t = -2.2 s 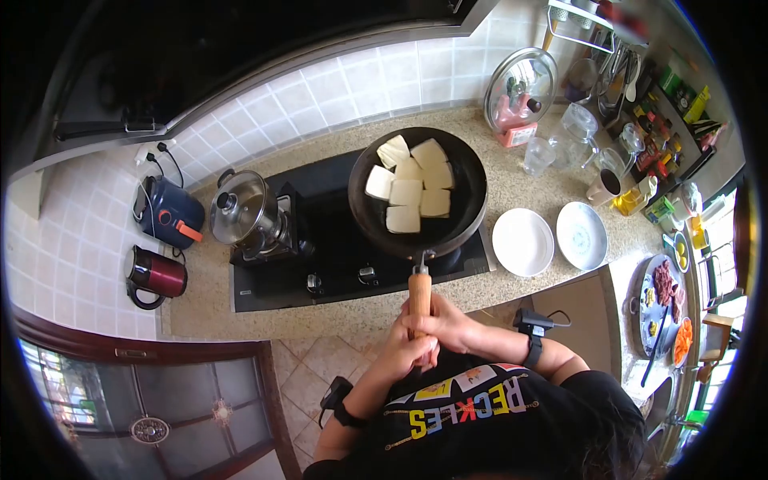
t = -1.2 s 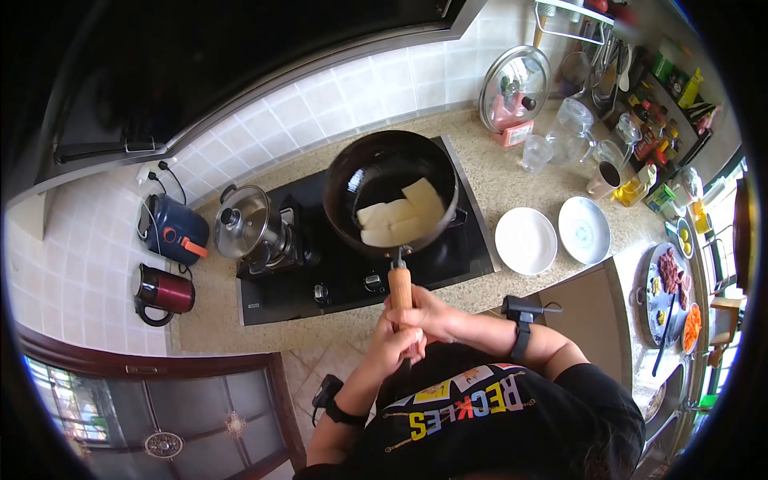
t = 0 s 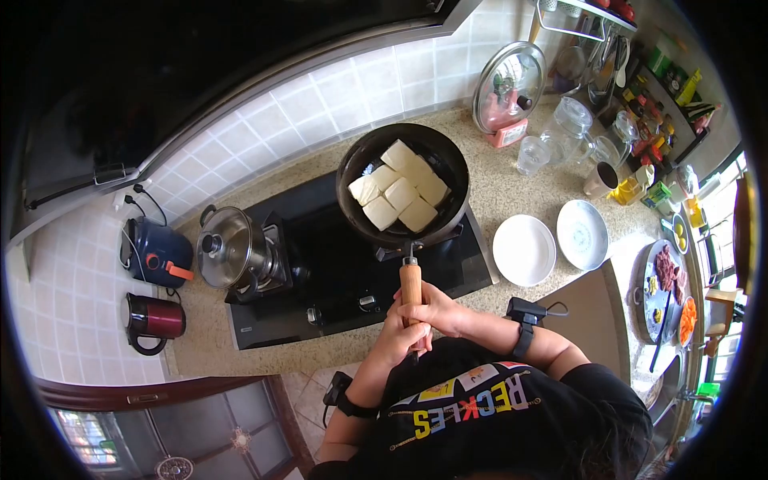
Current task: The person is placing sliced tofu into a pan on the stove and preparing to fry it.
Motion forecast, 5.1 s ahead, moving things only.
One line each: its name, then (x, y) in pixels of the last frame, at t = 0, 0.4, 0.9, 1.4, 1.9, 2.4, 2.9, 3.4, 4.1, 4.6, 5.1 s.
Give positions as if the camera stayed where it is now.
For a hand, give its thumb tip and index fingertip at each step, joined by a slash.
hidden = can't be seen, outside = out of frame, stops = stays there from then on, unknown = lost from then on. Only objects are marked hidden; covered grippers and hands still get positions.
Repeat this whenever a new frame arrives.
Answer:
black wok with wooden handle: (402, 187) (403, 188) (403, 189) (403, 187) (401, 189) (401, 187) (401, 187) (403, 187) (391, 210) (409, 206) (402, 189)
left hand: (424, 323)/(423, 298) (425, 329)/(422, 300) (423, 331)/(420, 303) (415, 322)/(418, 309) (398, 302)/(413, 300) (364, 302)/(358, 291) (364, 300)/(358, 291) (398, 313)/(415, 306) (417, 350)/(415, 325) (431, 356)/(424, 322) (433, 329)/(427, 300)
right hand: (399, 307)/(397, 295) (401, 314)/(397, 299) (399, 315)/(397, 301) (392, 303)/(391, 295) (415, 295)/(401, 306) (436, 309)/(431, 311) (434, 318)/(430, 315) (422, 308)/(414, 315) (389, 339)/(388, 333) (403, 342)/(403, 331) (407, 310)/(404, 306)

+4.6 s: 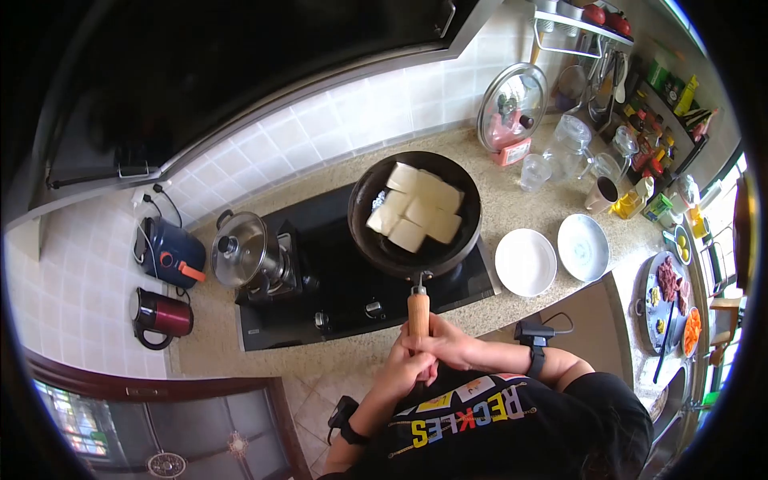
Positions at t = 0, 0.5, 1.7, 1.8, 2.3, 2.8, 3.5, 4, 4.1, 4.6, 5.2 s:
black wok with wooden handle: (415, 215) (409, 199) (416, 211) (418, 208) (401, 191) (412, 222) (420, 212) (408, 200) stops
left hand: (431, 353)/(426, 321) (434, 327)/(430, 301) (435, 337)/(433, 311) (439, 335)/(436, 310) (433, 324)/(430, 300) (434, 356)/(434, 331) (432, 338)/(431, 314) (417, 320)/(417, 293) (416, 323)/(416, 297) (409, 322)/(413, 314) (416, 321)/(418, 312)
right hand: (405, 337)/(405, 330) (410, 308)/(408, 306) (412, 321)/(410, 314) (415, 321)/(411, 313) (412, 311)/(405, 303) (412, 340)/(410, 335) (411, 321)/(409, 318) (396, 302)/(397, 298) (396, 304)/(398, 300) (392, 303)/(389, 301) (389, 304)/(391, 298)

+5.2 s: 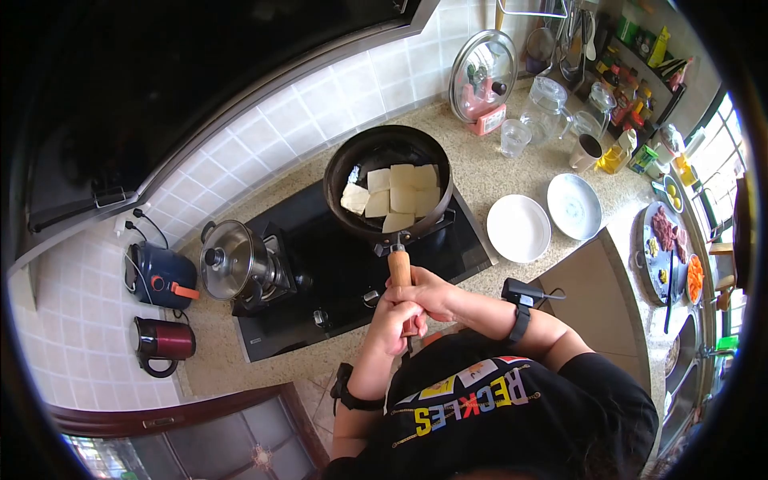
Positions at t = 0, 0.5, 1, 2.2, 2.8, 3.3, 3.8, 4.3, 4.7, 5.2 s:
black wok with wooden handle: (389, 185) (381, 169) (384, 167) (392, 177) (392, 178) (392, 180) (394, 180) (396, 176) (386, 152) (410, 167)
left hand: (417, 304)/(417, 294) (422, 289)/(426, 281) (426, 284)/(426, 272) (430, 300)/(427, 279) (437, 301)/(436, 288) (438, 307)/(434, 289) (437, 309)/(435, 292) (437, 301)/(430, 277) (442, 277)/(441, 265) (453, 290)/(447, 271)
right hand: (386, 290)/(387, 284) (394, 278)/(393, 272) (397, 273)/(395, 269) (403, 289)/(400, 281) (410, 290)/(407, 282) (414, 297)/(408, 287) (414, 297)/(409, 288) (406, 288)/(406, 283) (410, 260)/(408, 259) (423, 271)/(420, 269)

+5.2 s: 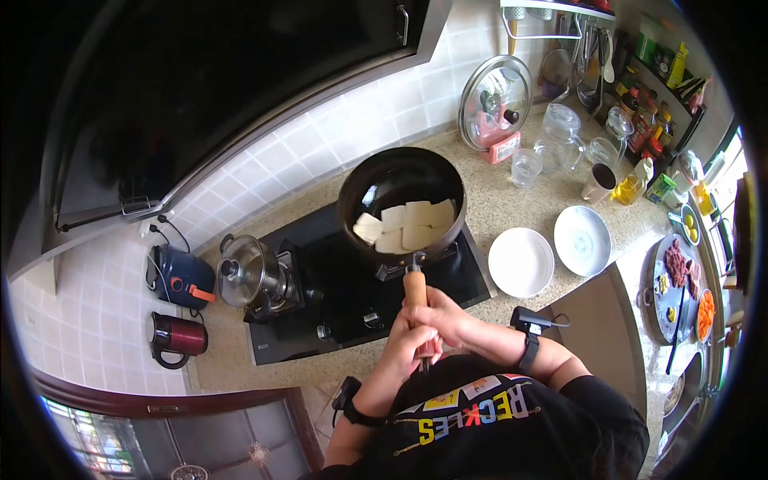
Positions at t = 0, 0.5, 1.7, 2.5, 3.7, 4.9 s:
black wok with wooden handle: (402, 205) (400, 226) (393, 211) stops
left hand: (431, 326)/(431, 306) (424, 349)/(427, 334) (423, 326)/(417, 302) (433, 339)/(421, 307) (423, 323)/(420, 305) (419, 321)/(420, 313)
right hand: (406, 304)/(406, 301) (398, 327)/(400, 323) (398, 314)/(397, 307) (407, 323)/(406, 315) (398, 304)/(399, 302) (397, 308)/(397, 307)

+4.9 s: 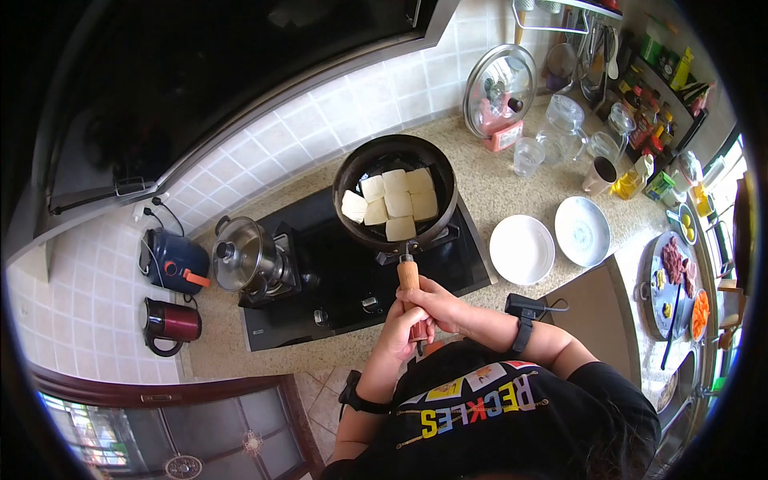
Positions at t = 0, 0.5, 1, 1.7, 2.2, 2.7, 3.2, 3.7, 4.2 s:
metal spatula with black handle: hidden hidden hidden hidden hidden hidden (607, 62) (621, 53) (684, 62)
left hand: (423, 305)/(423, 296) (423, 304)/(424, 298) (421, 308)/(426, 298) (393, 305)/(416, 308) (399, 313)/(406, 305) (460, 275)/(430, 274) (471, 265)/(439, 271) (467, 269)/(434, 274) (431, 299)/(415, 297)
right hand: (401, 291)/(400, 290) (401, 287)/(400, 287) (403, 285)/(402, 287) (482, 290)/(479, 282) (602, 174)/(606, 166) (617, 51)/(616, 50) (608, 34)/(607, 32) (617, 22)/(622, 19) unknown

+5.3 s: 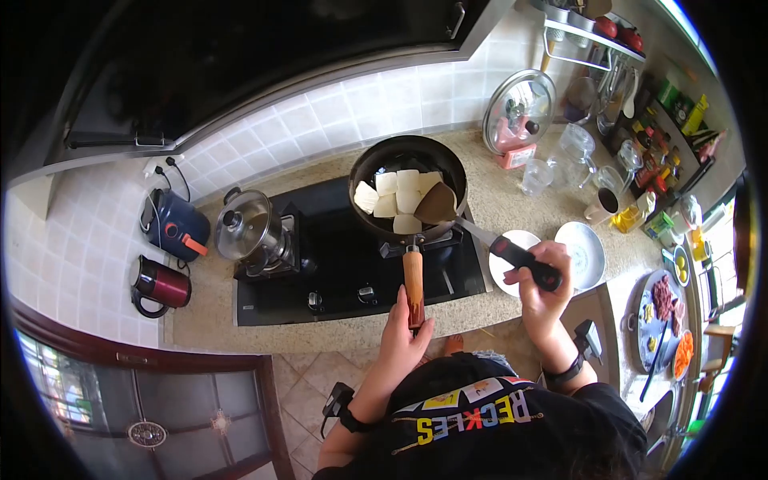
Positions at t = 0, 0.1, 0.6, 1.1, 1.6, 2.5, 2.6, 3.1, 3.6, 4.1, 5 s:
metal spatula with black handle: (480, 235) (469, 232) (448, 237) (434, 236) (500, 212) (483, 208) (485, 204) (519, 213) (550, 286) (535, 265) (510, 244)
plain white bowl: (511, 262) (511, 262) (511, 262) (511, 262) (511, 262) (511, 262) (511, 262) (511, 262) (511, 262) (517, 246) (508, 208)
left hand: (429, 317)/(402, 285) (428, 318)/(404, 283) (423, 291)/(422, 274) (415, 294)/(409, 285) (396, 296)/(392, 287) (413, 299)/(407, 289) (414, 300)/(408, 291) (413, 301)/(407, 292) (416, 295)/(412, 284) stops
right hand: (521, 267)/(539, 255) (508, 268)/(522, 257) (497, 303)/(497, 294) (476, 300)/(481, 277) (517, 281)/(514, 278) (501, 283)/(501, 286) (502, 279)/(503, 281) (522, 283)/(523, 285) (562, 335)/(570, 335) (547, 313)/(557, 311) (499, 296)/(514, 285)

